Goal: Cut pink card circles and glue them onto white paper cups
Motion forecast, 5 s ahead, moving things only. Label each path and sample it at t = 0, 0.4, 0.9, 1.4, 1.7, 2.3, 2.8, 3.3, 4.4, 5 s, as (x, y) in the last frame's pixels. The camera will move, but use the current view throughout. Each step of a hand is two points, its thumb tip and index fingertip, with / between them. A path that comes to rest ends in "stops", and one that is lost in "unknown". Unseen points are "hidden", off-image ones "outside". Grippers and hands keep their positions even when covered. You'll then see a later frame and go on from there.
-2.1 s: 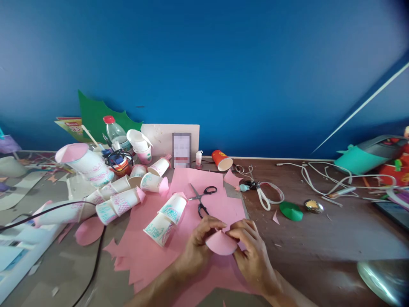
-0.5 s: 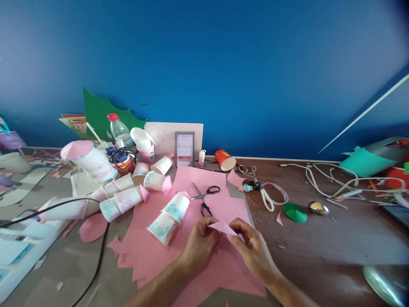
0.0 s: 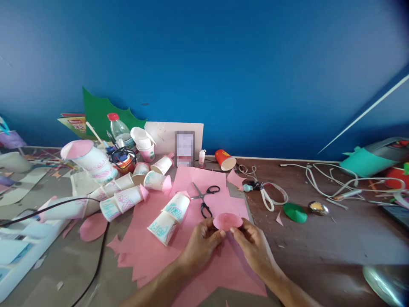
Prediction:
pink card cone: (228, 222) (223, 225) (227, 221) (220, 229) (219, 230) (222, 227) (222, 226) (221, 226) (220, 226) (215, 221)
left hand: (229, 229)/(226, 233) (225, 225)/(224, 232) (222, 231)/(226, 234) (220, 227)/(221, 230) (217, 230)/(219, 231) (219, 228)/(224, 234) (217, 228)/(220, 233) (218, 225)/(219, 233) (217, 226)/(214, 234) (212, 222)/(218, 223)
right hand: (231, 226)/(230, 232) (230, 229)/(227, 236) (229, 226)/(229, 234) (226, 234)/(229, 245) (224, 238)/(224, 245) (227, 232)/(228, 241) (225, 230)/(227, 240) (225, 230)/(229, 242) (227, 229)/(231, 242) (232, 231)/(229, 240)

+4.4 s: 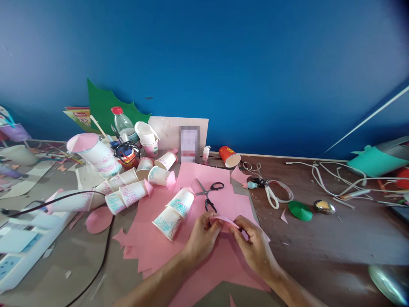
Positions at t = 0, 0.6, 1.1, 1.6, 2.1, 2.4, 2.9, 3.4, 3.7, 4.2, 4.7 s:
pink card cone: (224, 222) (220, 217) (225, 234) (228, 219) (229, 223) (229, 222) (229, 224) (232, 230) (243, 212) (242, 217) (237, 219)
left hand: (221, 222)/(219, 230) (217, 218)/(222, 218) (220, 227)/(230, 222) (220, 214)/(224, 211) (226, 220)/(227, 213) (219, 213)/(223, 209) (224, 217)/(221, 210) (226, 220)/(224, 212) (224, 219)/(223, 215) (224, 220)/(233, 222) (148, 171)/(151, 168)
right hand: (231, 225)/(235, 237) (238, 227)/(234, 236) (238, 222)/(236, 236) (240, 222)/(241, 227) (233, 227)/(231, 228) (235, 225)/(234, 227) (232, 227)/(231, 229) (238, 223)/(241, 226) (252, 209)/(254, 212) (249, 218)/(251, 216) (242, 221)/(244, 218)

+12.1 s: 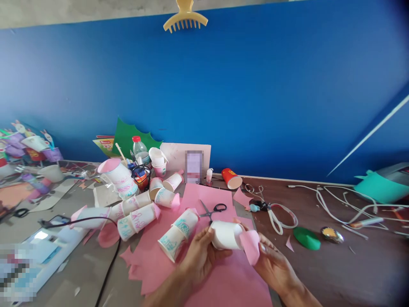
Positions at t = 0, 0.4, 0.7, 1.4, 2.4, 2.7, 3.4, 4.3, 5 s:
pink card cone: (251, 246) (244, 242) (245, 241) (249, 225) (239, 232) (235, 239) stops
plain white paper cup: (226, 235) (227, 240) (229, 242) (225, 238) (238, 259) (241, 262) (221, 233) (202, 213) (202, 214)
left hand: (214, 225)/(222, 227) (217, 238)/(215, 221) (227, 261)/(220, 227) (227, 253)/(219, 225) (243, 287)/(233, 243) (246, 295)/(236, 244) (222, 247)/(217, 223) (206, 221)/(201, 211) (206, 222)/(202, 212)
right hand: (262, 242)/(254, 238) (259, 242)/(247, 234) (259, 239)/(242, 224) (257, 224)/(255, 222) (241, 234)/(241, 227) (246, 232)/(246, 224) (253, 228)/(253, 221) (215, 221)/(212, 213) (229, 209)/(227, 207)

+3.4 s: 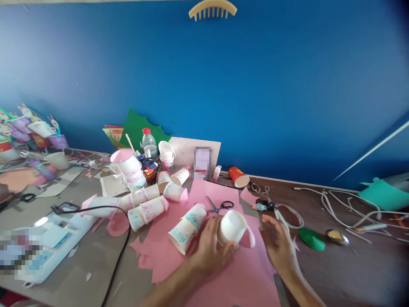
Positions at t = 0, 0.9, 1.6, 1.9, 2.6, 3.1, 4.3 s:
plain white paper cup: (232, 229) (213, 208) (213, 209) (214, 209) (218, 214) (218, 214) (220, 217)
coiled white cable bundle with teal piece: (280, 212) (280, 212) (280, 212) (277, 211) (255, 209) (254, 214) (251, 223)
left hand: (233, 242)/(227, 219) (217, 216)/(212, 206) (218, 217)/(212, 207) (218, 217)/(213, 207) (222, 223)/(215, 210) (222, 223)/(215, 210) (223, 226)/(218, 210)
right hand: (262, 226)/(262, 219) (223, 217)/(220, 208) (239, 206)/(235, 204) (272, 198)/(270, 197) (259, 216)/(254, 206) (258, 205)/(257, 200) (222, 189)/(217, 182)

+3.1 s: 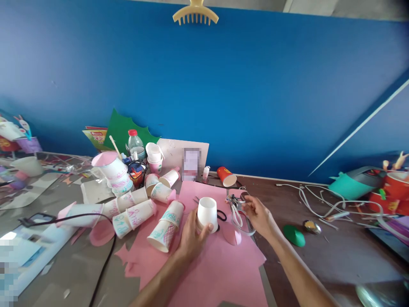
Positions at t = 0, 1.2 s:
coiled white cable bundle with teal piece: (240, 212) (237, 220)
right hand: (244, 204)/(243, 199) (211, 190)/(206, 183)

